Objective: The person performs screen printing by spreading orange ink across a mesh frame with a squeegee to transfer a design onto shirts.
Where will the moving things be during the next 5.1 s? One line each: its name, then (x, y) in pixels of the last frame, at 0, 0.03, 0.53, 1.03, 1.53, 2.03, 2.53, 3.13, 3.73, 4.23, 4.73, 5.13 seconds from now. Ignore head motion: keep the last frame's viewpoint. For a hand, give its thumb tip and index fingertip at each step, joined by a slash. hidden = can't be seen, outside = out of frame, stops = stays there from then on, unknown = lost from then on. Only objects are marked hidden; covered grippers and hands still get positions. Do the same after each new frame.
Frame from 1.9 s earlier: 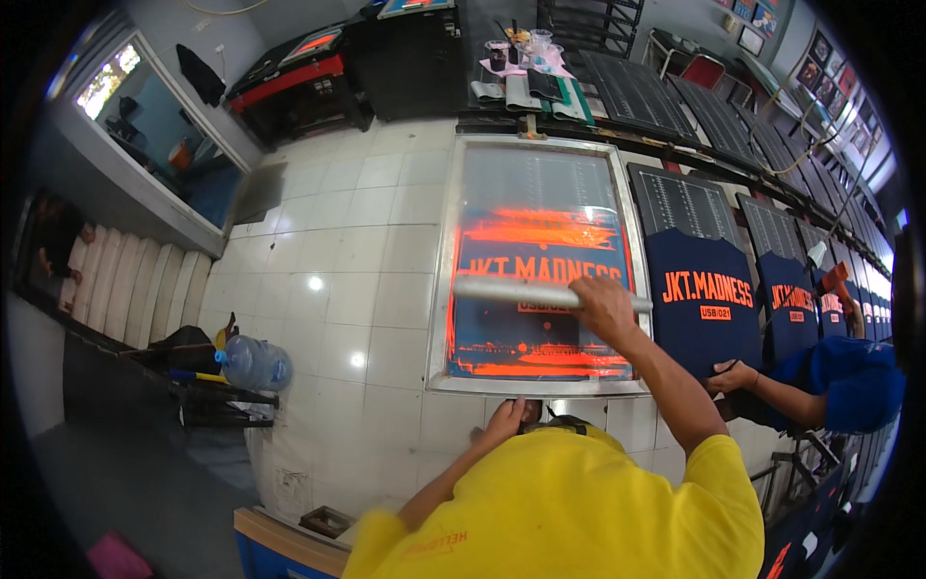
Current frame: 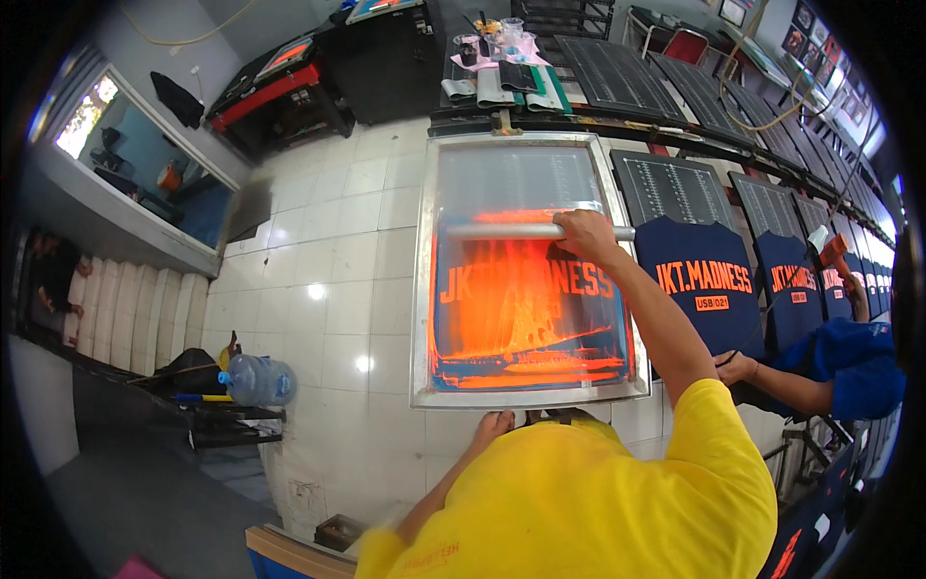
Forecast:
silver metal squeegee: (538, 232) (539, 233) (539, 372) (539, 391) (532, 388) (539, 373) (533, 264) (529, 262) (539, 380) (536, 390) stops
left hand: (509, 410)/(507, 430) (509, 410)/(506, 430) (509, 408)/(508, 423) (505, 415)/(509, 414) (451, 421)/(455, 428) (511, 403)/(523, 418) (508, 408)/(508, 427) (504, 412)/(505, 429) (510, 411)/(511, 427) (509, 419)/(510, 420) (395, 369)/(402, 368) (406, 365)/(411, 368)
right hand: (558, 240)/(559, 229) (559, 242)/(559, 231) (570, 381)/(568, 368) (555, 411)/(564, 382) (598, 380)/(605, 353) (569, 384)/(565, 368) (560, 270)/(558, 263) (553, 265)/(554, 256) (563, 389)/(565, 377) (553, 415)/(563, 384) (642, 339)/(643, 329) (641, 339)/(640, 330)

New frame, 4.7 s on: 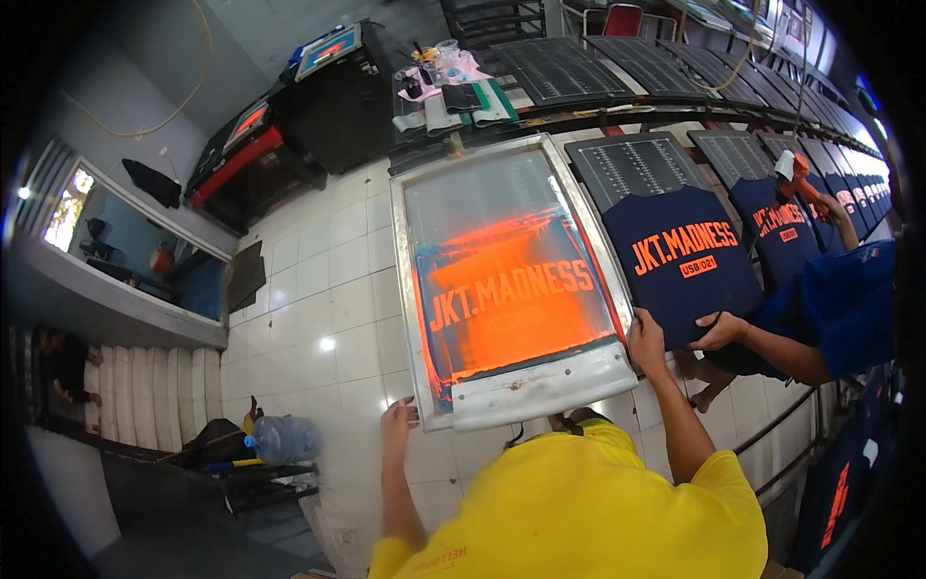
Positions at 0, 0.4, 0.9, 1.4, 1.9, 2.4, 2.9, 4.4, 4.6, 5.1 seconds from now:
silver metal squeegee: (544, 391) (544, 391) (544, 391) (538, 385) (539, 377) (542, 381) (529, 318) (504, 301) (497, 269) (524, 360)
left hand: (404, 403)/(412, 401) (413, 396)/(419, 399) (412, 393)/(410, 390) (457, 419)/(463, 397) (455, 401)/(462, 381) (457, 403)/(464, 383) (446, 349)/(455, 329) (423, 325)/(432, 306) (417, 291)/(426, 279) (435, 385)/(444, 366)
right hand: (636, 321)/(635, 311) (636, 321)/(632, 312) (633, 321)/(635, 311) (625, 381)/(609, 357) (623, 366)/(620, 355) (625, 364)/(618, 350) (605, 290)/(600, 282) (586, 284)/(582, 279) (574, 252)/(571, 246) (610, 337)/(602, 329)

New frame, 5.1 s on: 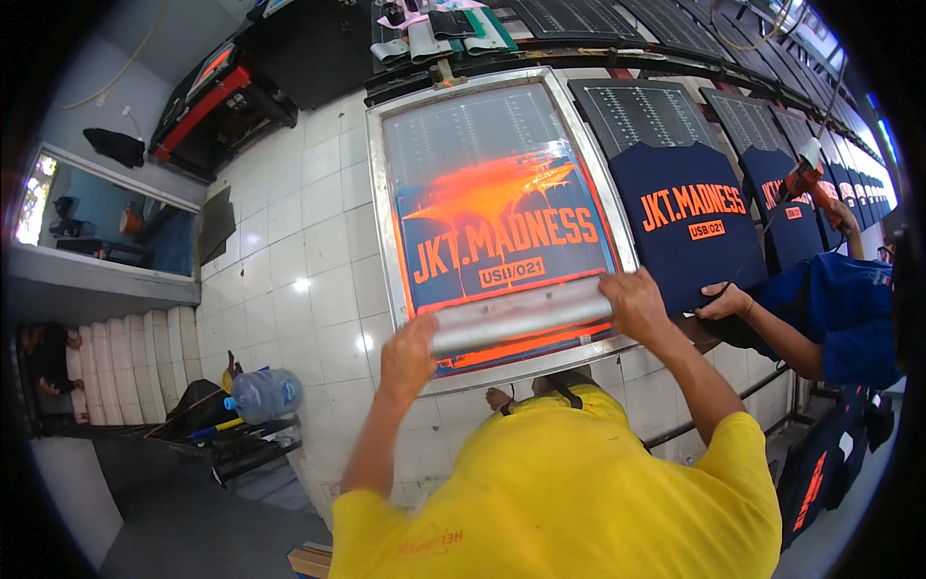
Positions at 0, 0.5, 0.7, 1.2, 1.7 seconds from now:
silver metal squeegee: (519, 317) (513, 287) (502, 233) (483, 172) (520, 302)
left hand: (421, 345)/(432, 323) (421, 316)/(431, 295) (413, 265)/(422, 244) (387, 211)/(397, 202) (417, 335)/(426, 315)
right hand: (615, 298)/(607, 289) (604, 271)/(599, 262) (590, 223)/(587, 215) (579, 158)/(575, 149) (619, 282)/(618, 279)

